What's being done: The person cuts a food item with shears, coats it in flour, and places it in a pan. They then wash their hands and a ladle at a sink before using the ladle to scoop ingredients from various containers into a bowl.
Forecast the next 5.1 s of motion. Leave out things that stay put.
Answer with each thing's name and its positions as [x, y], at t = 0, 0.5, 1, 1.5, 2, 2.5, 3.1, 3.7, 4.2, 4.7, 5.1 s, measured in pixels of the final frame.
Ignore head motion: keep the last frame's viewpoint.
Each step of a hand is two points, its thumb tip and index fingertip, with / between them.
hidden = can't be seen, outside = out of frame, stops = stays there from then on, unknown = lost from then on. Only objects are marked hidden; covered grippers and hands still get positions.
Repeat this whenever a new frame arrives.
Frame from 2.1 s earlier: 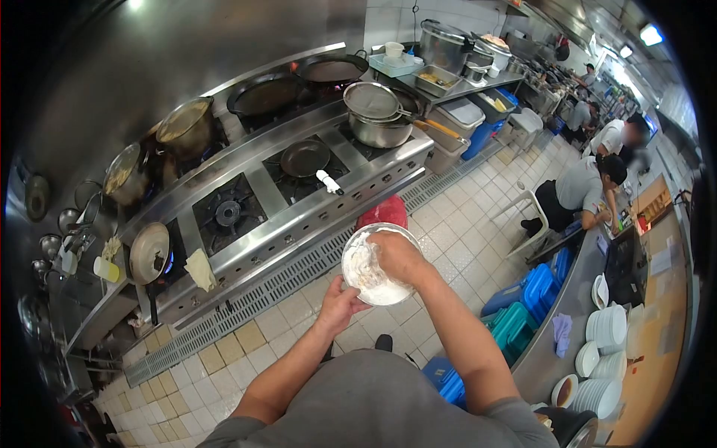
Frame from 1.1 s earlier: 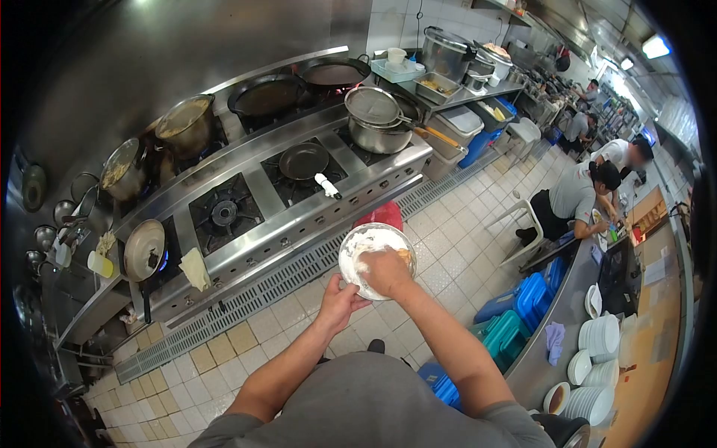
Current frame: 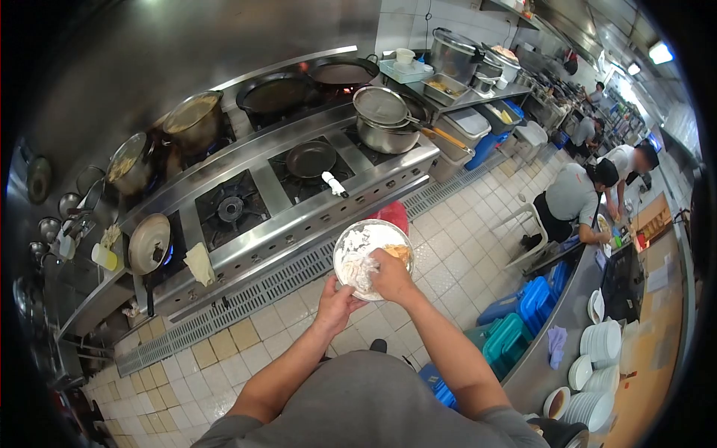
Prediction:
floured piece of meat: [361, 271] [364, 272] [366, 272] [366, 275] [373, 257] [366, 261] [362, 266] [362, 266] [364, 274] [363, 276] [363, 280]
orange marinated meat piece: [395, 253] [393, 251] [417, 260] hidden hidden hidden hidden hidden [398, 255] stops
right hand: [372, 271]/[371, 257] [383, 277]/[379, 273] [376, 266]/[372, 262] [376, 275]/[367, 262] [369, 249]/[371, 235] [363, 248]/[372, 251] [373, 260]/[363, 253] [369, 272]/[365, 254] [380, 277]/[374, 266] [370, 278]/[365, 264] [372, 274]/[371, 265]

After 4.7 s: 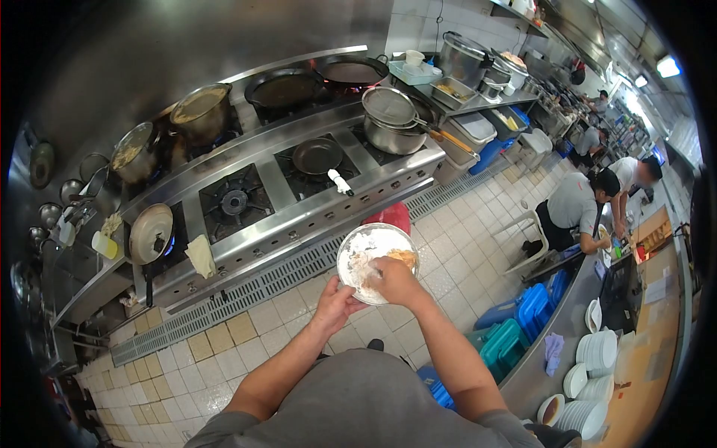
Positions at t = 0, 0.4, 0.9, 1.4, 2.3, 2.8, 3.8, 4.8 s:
round metal bowl of flour: [378, 263] [376, 265] [373, 274] [375, 265] [402, 267] [429, 252] [317, 162] [359, 102]
floured piece of meat: [367, 274] [367, 278] [371, 277] [365, 275] [381, 288] [389, 265] [310, 186] [383, 86]
orange marinated meat piece: [403, 258] [403, 259] [401, 261] [398, 264] [425, 268] [447, 256] [336, 153] [371, 100]
left hand: [354, 287]/[353, 274] [355, 290]/[354, 276] [354, 296]/[353, 287] [354, 289]/[352, 280] [380, 291]/[379, 278] [405, 278]/[406, 264] [302, 185]/[301, 177] [356, 113]/[349, 112]
right hand: [374, 277]/[370, 263] [376, 273]/[376, 264] [365, 286]/[361, 261] [363, 274]/[364, 262] [399, 293]/[399, 290] [411, 284]/[408, 275] [316, 176]/[315, 174] [395, 69]/[391, 66]

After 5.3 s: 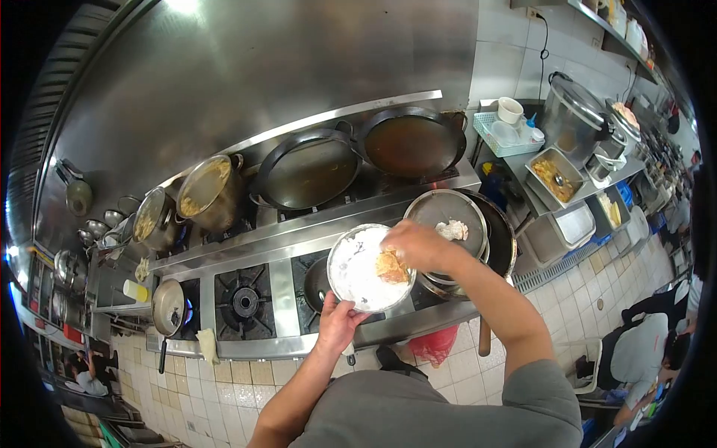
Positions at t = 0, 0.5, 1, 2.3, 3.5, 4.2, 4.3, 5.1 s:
round metal bowl of flour: [371, 268] [354, 284] [346, 290] [347, 294] [334, 290] [342, 298] stops
orange marinated meat piece: [391, 267] [346, 284] [344, 287] [334, 311] [332, 304] [330, 299] [326, 302] [323, 319]
left hand: [351, 303]/[346, 282] [336, 318]/[336, 300] [328, 323]/[329, 307] [330, 321]/[331, 312] [319, 320]/[320, 308] [323, 328]/[323, 314] [321, 328]/[322, 314] [318, 325]/[321, 317]
right hand: [398, 255]/[386, 245] [345, 291]/[348, 274] [342, 267]/[347, 271] [341, 313]/[338, 302] [349, 287]/[343, 283] [334, 306]/[325, 294] [324, 303]/[314, 287] [328, 325]/[319, 315]

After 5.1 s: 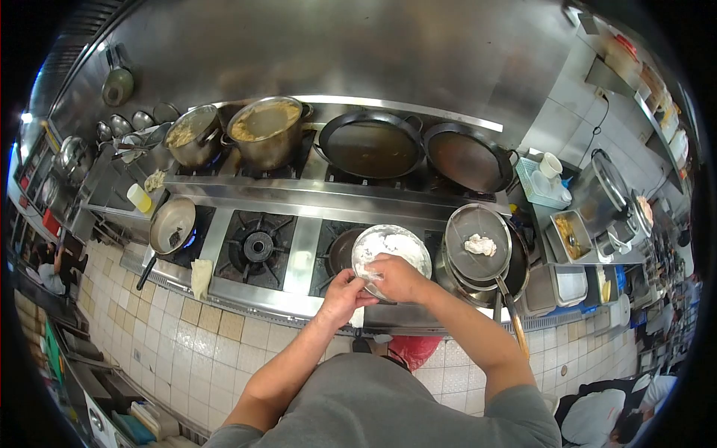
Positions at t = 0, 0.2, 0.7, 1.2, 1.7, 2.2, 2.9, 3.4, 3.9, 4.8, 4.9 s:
round metal bowl of flour: [391, 262] [387, 260] [393, 260] [384, 257] [390, 259] [380, 256] [378, 256] [367, 255] [374, 260] [385, 262] [389, 263]
orange marinated meat piece: [372, 276] [377, 272] [391, 264] [389, 265] [382, 272] [383, 264] [387, 233] [375, 253] [376, 260] stops
left hand: [364, 279]/[366, 274] [360, 278]/[363, 273] [364, 278]/[367, 269] [360, 278]/[361, 269] [364, 281]/[363, 272] [359, 278]/[357, 270] [356, 280]/[357, 271] [348, 282]/[348, 271] [353, 285]/[352, 275] [359, 284]/[359, 273] [363, 286]/[363, 275]
right hand: [376, 282]/[369, 271] [394, 283]/[383, 278] [406, 258]/[397, 250] [407, 260]/[401, 258] [393, 267]/[381, 263] [397, 270]/[384, 253] [399, 218]/[388, 215] [389, 247]/[386, 237] [386, 256]/[373, 247] stops

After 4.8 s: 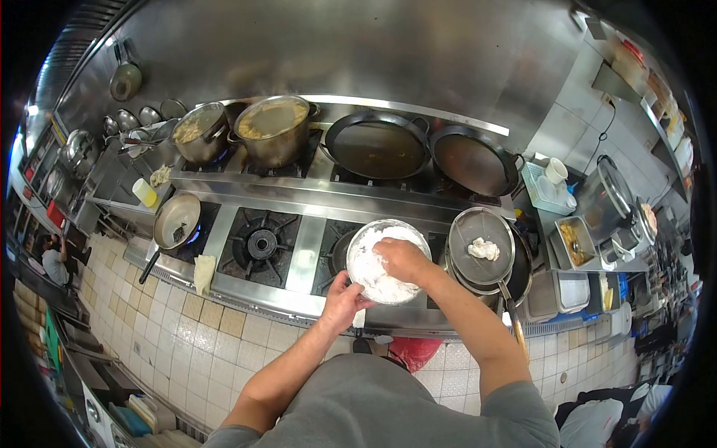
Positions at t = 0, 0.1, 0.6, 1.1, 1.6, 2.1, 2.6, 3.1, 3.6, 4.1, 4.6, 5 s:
orange marinated meat piece: [380, 263] [382, 262] [378, 267] [373, 266] [372, 267] [377, 256] [375, 263] [376, 260] [389, 244] [382, 243] [380, 255] [386, 253]
small floured meat piece: hidden hidden hidden hidden hidden hidden hidden hidden [378, 276] [384, 279] [378, 283] [393, 290]
left hand: [361, 284]/[362, 273] [365, 286]/[365, 274] [363, 285]/[364, 275] [360, 282]/[360, 273] [361, 284]/[361, 274] [360, 280]/[359, 271] [362, 284]/[361, 274] [363, 285]/[363, 275] [362, 288]/[363, 278] [366, 289]/[365, 280] [363, 287]/[363, 276] [376, 289]/[375, 277]
right hand: [387, 263]/[376, 252] [388, 260]/[379, 249] [385, 274]/[378, 259] [382, 276]/[372, 262] [381, 273]/[370, 267] [387, 262]/[392, 245] [388, 262]/[389, 244] [378, 268]/[380, 252] [395, 250]/[395, 240] [389, 249]/[393, 231] [390, 255]/[386, 243] [400, 260]/[399, 248]

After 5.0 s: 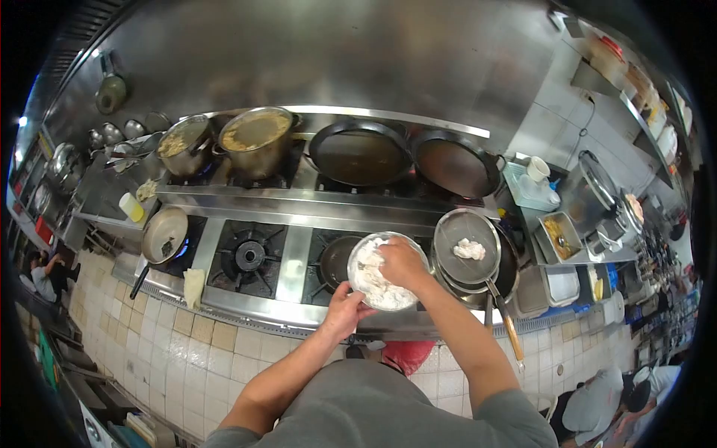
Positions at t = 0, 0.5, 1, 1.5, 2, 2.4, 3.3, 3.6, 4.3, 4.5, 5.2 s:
round metal bowl of flour: [388, 272] [385, 271] [396, 268] [404, 267] [401, 271] [397, 269] [396, 268] [405, 267] [407, 258] [377, 273] [153, 415]
orange marinated meat piece: [373, 258] [373, 263] [391, 255] [465, 241] [458, 259] [458, 259] [458, 259] [458, 259] [458, 259] [458, 259] hidden
small floured meat piece: [382, 293] [375, 290] [384, 286] [402, 275] [387, 281] [404, 278] [403, 275] [416, 269] [467, 227] [471, 244] hidden
left hand: [366, 293]/[364, 282] [362, 292]/[361, 283] [372, 291]/[373, 278] [380, 291]/[380, 279] [377, 294]/[377, 283] [372, 294]/[372, 281] [373, 290]/[372, 280] [382, 290]/[381, 279] [389, 284]/[387, 266] [358, 300]/[358, 282] [173, 433]/[170, 421]
right hand: [388, 264]/[386, 252] [382, 265]/[376, 252] [408, 260]/[400, 245] [474, 235]/[472, 225] [395, 284]/[382, 273] [398, 265]/[389, 254] [410, 278]/[406, 274] [422, 265]/[418, 258] [472, 240]/[472, 232] [479, 246]/[477, 240] [143, 407]/[135, 404]

